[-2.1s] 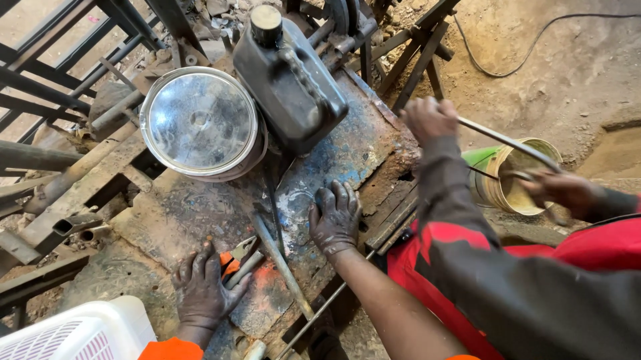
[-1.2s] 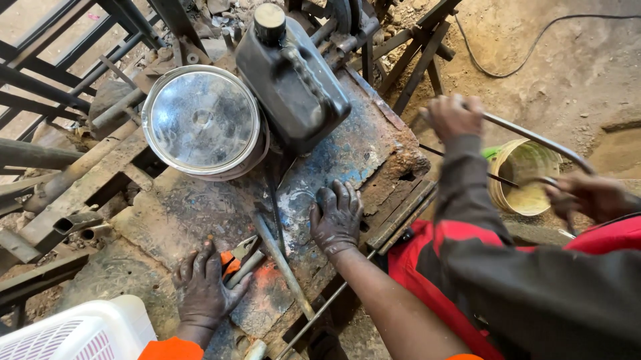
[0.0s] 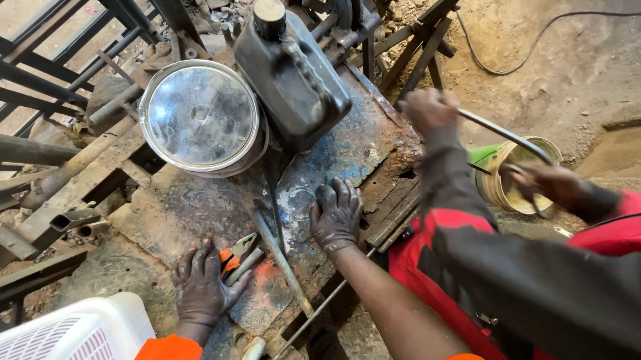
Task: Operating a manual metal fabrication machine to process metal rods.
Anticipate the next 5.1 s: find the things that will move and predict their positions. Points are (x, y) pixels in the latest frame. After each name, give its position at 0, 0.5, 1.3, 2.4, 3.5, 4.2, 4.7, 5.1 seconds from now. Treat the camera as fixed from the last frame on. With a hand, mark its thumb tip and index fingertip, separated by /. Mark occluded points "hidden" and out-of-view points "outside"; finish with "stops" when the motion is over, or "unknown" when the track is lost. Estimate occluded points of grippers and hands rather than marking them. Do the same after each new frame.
left hand: (247, 275)/(212, 243) (247, 276)/(213, 244) (248, 276)/(212, 243) (247, 274)/(210, 240) (250, 273)/(212, 242) (251, 273)/(220, 253) (251, 274)/(218, 253) (242, 274)/(218, 247)

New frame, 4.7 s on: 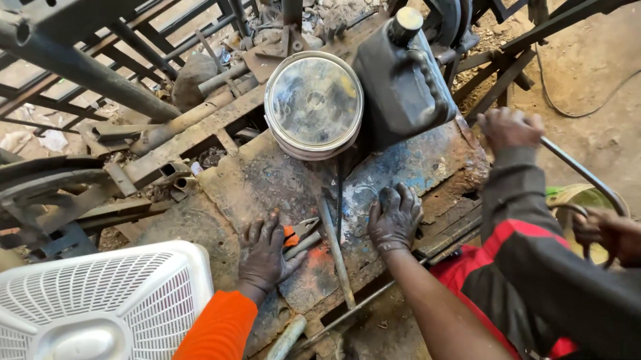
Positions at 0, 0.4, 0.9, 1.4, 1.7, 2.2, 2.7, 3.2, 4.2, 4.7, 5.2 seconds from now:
left hand: (306, 254)/(282, 228) (295, 253)/(279, 223) (305, 254)/(282, 220) (307, 252)/(281, 215) (307, 252)/(281, 216) (305, 253)/(283, 220) (305, 253)/(282, 219) (306, 253)/(284, 227) (292, 260)/(277, 225) (300, 256)/(279, 225) (301, 257)/(278, 223)

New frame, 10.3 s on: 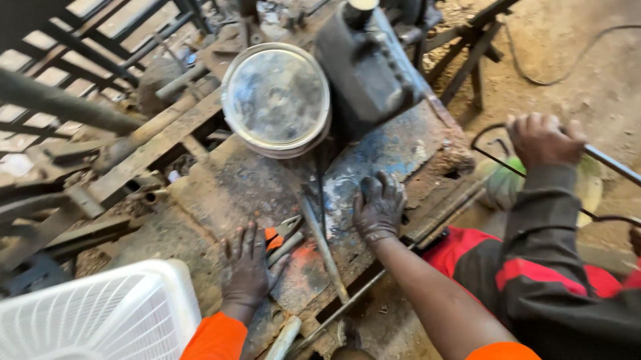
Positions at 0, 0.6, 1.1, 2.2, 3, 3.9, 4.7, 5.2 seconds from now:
short grey metal pipe: (324, 248) (324, 248) (324, 248) (319, 254) outside outside outside outside
short grey metal pipe: (275, 256) (275, 256) (275, 256) outside outside outside outside outside
left hand: (286, 257)/(261, 229) (285, 260)/(261, 231) (249, 293)/(245, 265) outside outside outside outside outside
right hand: (357, 195)/(368, 179) (356, 196)/(368, 184) (355, 196)/(369, 186) (313, 266)/(327, 241) outside outside outside outside

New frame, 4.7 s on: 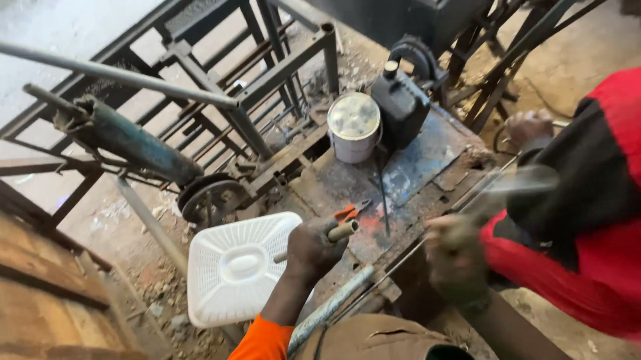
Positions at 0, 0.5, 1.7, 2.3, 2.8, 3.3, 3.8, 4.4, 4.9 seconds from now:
short grey metal pipe: (476, 218) (388, 244) (381, 230) (483, 202) (359, 227) (401, 182) (389, 208) (358, 238) (369, 234)
short grey metal pipe: (317, 243) (314, 246) (310, 217) (308, 211) (300, 229) (310, 224) (312, 232) (310, 224) (312, 227)
left hand: (347, 230)/(333, 237) (342, 231)/(330, 244) (321, 211)/(313, 199) (319, 211)/(316, 206) (321, 211)/(320, 209) (331, 212)/(314, 235) (332, 220)/(331, 237) (326, 211)/(324, 216) (334, 214)/(336, 215)
right hand: (431, 233)/(425, 234) (391, 256)/(392, 232) (382, 244)/(380, 235) (430, 231)/(429, 205) (360, 244)/(377, 248) (400, 198)/(405, 202) (377, 224)/(390, 231) (348, 249)/(362, 250) (366, 243)/(362, 228)

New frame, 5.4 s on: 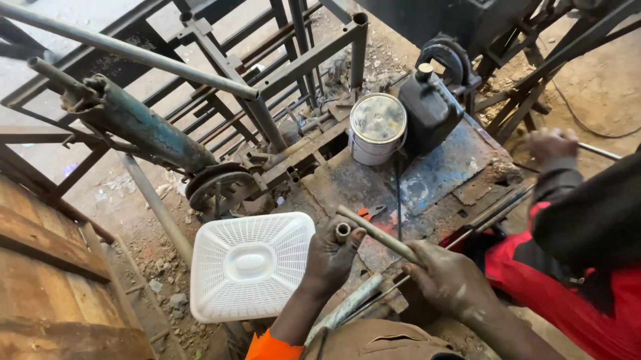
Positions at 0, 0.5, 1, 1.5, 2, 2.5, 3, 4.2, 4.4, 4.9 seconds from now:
short grey metal pipe: (397, 247) (395, 251) (403, 239) (373, 239) (361, 238) (354, 236) (351, 236) (377, 235) (377, 236) (354, 262)
short grey metal pipe: (339, 240) (334, 232) (344, 234) (361, 254) (347, 243) (344, 243) (337, 242) (335, 238) (337, 241) (342, 245)
left hand: (360, 230)/(359, 237) (354, 229)/(351, 218) (357, 231)/(357, 228) (354, 227)/(354, 220) (340, 223)/(342, 215) (359, 234)/(356, 215) (362, 231)/(366, 222) (349, 239)/(357, 229) (347, 244)/(358, 237) (352, 247)/(354, 245)
right hand: (407, 269)/(405, 252) (398, 274)/(408, 269) (407, 264)/(410, 247) (375, 256)/(371, 237) (366, 261)/(365, 230) (375, 270)/(365, 257) (355, 262)/(355, 236) (371, 246)/(379, 253) (372, 247)/(383, 256) (361, 273)/(362, 256)

